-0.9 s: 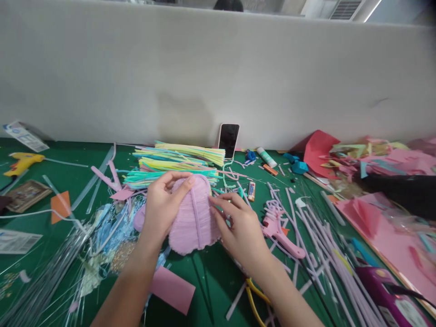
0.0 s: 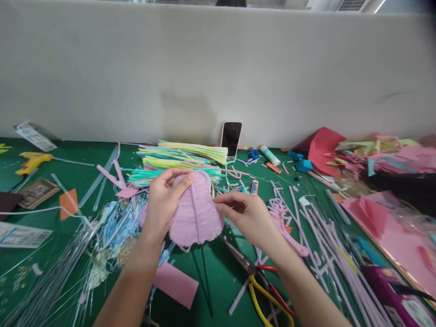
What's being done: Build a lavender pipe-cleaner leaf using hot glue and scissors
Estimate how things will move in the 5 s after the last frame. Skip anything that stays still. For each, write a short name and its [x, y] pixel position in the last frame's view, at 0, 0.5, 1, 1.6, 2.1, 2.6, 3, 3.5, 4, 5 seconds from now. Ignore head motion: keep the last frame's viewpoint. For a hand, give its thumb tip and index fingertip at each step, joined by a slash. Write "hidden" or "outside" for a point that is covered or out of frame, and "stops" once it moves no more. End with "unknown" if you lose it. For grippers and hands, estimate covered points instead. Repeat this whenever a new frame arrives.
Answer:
lavender pipe-cleaner leaf with wire stem: [196, 209] [195, 207] [196, 207] [195, 205] [183, 199] [188, 225] [208, 224] [209, 229] [214, 241] [223, 240]
long lavender pipe cleaner: hidden [219, 207] [220, 208] [218, 204] [243, 243] [132, 255] [156, 281] [159, 267] [169, 266] [149, 307]
left hand: [198, 175]/[192, 172] [194, 174]/[188, 170] [194, 174]/[188, 170] [189, 170]/[183, 168] [166, 168]/[163, 167] [182, 178]/[192, 176] [190, 188]/[197, 189] [188, 197]/[185, 199] [212, 205]/[204, 205] [199, 195]/[196, 182]
right hand: [219, 205]/[211, 203] [222, 214]/[210, 202] [223, 210]/[212, 202] [220, 206]/[212, 197] [233, 225]/[223, 194] [198, 231]/[196, 230] [216, 236]/[221, 234] [218, 243]/[223, 241] [222, 246]/[223, 244] [236, 227]/[231, 214]

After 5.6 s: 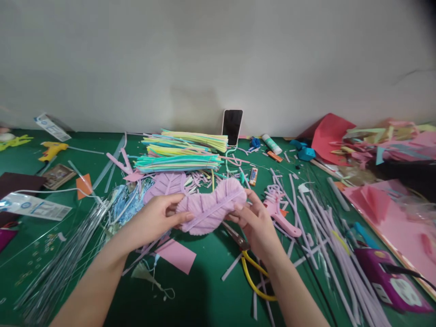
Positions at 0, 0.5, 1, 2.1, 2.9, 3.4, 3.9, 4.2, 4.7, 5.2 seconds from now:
lavender pipe-cleaner leaf with wire stem: [211, 208] [198, 236] [207, 206] [193, 199] [187, 194] [187, 194] [187, 194] [189, 195] stops
pink hot glue gun: [277, 213] [277, 213] [277, 213] [312, 208] [245, 221] [245, 221] [245, 222] [247, 220] [249, 219] [251, 217]
left hand: [194, 216]/[176, 217] [170, 208]/[168, 209] [203, 196]/[202, 189] [183, 188]/[179, 182] [175, 185]/[174, 181] stops
right hand: [234, 204]/[236, 193] [210, 234]/[210, 234] [224, 207]/[222, 208] [291, 208]/[294, 210] [229, 229]/[243, 245] [229, 227]/[243, 243] [230, 229]/[246, 244] [232, 229]/[248, 246] [233, 228]/[249, 245] [238, 230]/[252, 247]

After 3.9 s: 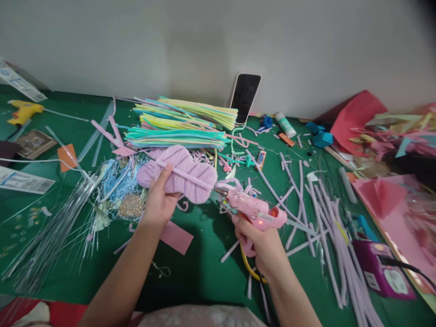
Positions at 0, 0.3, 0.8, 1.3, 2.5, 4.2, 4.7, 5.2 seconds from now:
lavender pipe-cleaner leaf with wire stem: [185, 174] [187, 176] [187, 176] [188, 177] [189, 181] [196, 202] stops
pink hot glue gun: [252, 211] [254, 209] [257, 208] [259, 206] [264, 200] [259, 200] [260, 201] hidden
left hand: [173, 164]/[170, 158] [174, 164]/[171, 161] [173, 165]/[170, 160] [175, 165]/[171, 161] [176, 166]/[172, 161] [193, 185]/[180, 172] stops
right hand: [232, 216]/[248, 233] [234, 216]/[251, 234] [236, 215]/[252, 233] [241, 218]/[255, 236] [248, 212]/[266, 228] [248, 214]/[267, 230] [248, 215]/[254, 230] unknown

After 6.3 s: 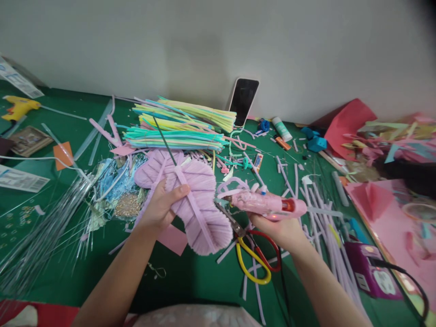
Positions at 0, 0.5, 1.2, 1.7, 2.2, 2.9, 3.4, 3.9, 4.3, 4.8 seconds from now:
lavender pipe-cleaner leaf with wire stem: [198, 206] [196, 206] [195, 205] [194, 203] [193, 202] [190, 201] stops
pink hot glue gun: [266, 204] [264, 208] [267, 212] [270, 213] [273, 214] [276, 217] [279, 220] stops
left hand: [190, 184]/[184, 172] [190, 184]/[186, 170] [189, 182]/[187, 172] [187, 183]/[183, 169] [186, 181]/[182, 166] [182, 180]/[179, 168] [180, 179]/[177, 166] stops
right hand: [247, 212]/[238, 215] [247, 216]/[246, 222] [248, 220]/[252, 230] [253, 222]/[253, 223] [256, 224]/[252, 223] [260, 225]/[258, 228] [259, 227]/[257, 228] [257, 226]/[270, 237] [254, 225]/[257, 235] [254, 228]/[250, 231]

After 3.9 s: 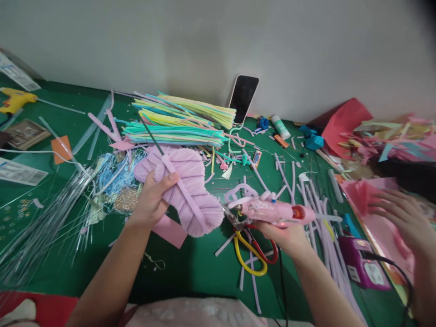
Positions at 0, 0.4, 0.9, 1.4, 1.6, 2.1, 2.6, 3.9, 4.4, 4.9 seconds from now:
lavender pipe-cleaner leaf with wire stem: [188, 193] [188, 193] [187, 192] [186, 190] [186, 188] [184, 187] [176, 181] [159, 168] [188, 195] [160, 198]
pink hot glue gun: [275, 213] [273, 213] [273, 215] [272, 216] [271, 217] [268, 218] [256, 208] [273, 191] stops
lavender pipe cleaner: hidden hidden hidden hidden hidden hidden hidden [257, 189] [243, 267] [230, 273]
left hand: [179, 173]/[177, 159] [180, 173]/[178, 161] [179, 172]/[176, 159] [178, 170]/[174, 157] [176, 170]/[173, 157] [175, 167]/[169, 154] [158, 162]/[155, 159] [137, 166]/[134, 163] [183, 182]/[182, 174] [172, 202]/[160, 182]
right hand: [254, 219]/[267, 229] [251, 218]/[255, 227] [251, 221]/[248, 224] [248, 223]/[234, 220] [249, 224]/[233, 221] [245, 224]/[229, 218] [244, 206]/[247, 222] [300, 146]/[297, 157] [238, 262]/[229, 264] [226, 264]/[218, 271]

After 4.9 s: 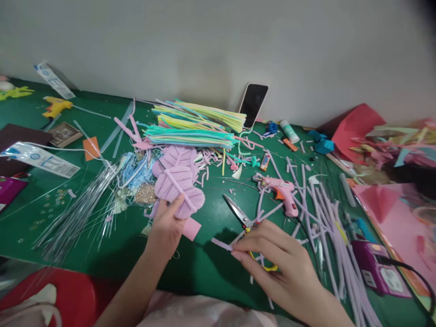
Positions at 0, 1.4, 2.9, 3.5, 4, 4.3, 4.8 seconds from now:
lavender pipe-cleaner leaf with wire stem: [178, 191] [227, 187] [230, 186] stops
lavender pipe cleaner: [245, 254] [264, 223] [264, 217] [263, 216] [262, 215] [263, 214] [262, 210]
left hand: [189, 194]/[177, 177] [240, 197]/[225, 171] [242, 218]/[233, 195] [242, 215]/[231, 192] [242, 216]/[231, 192] [242, 213]/[232, 191] [239, 213]/[230, 192]
right hand: [241, 247]/[234, 252] [258, 222]/[261, 227] [253, 216]/[258, 218] [259, 217]/[254, 218] [258, 214]/[255, 219] [257, 212]/[255, 218] [256, 210]/[255, 215]

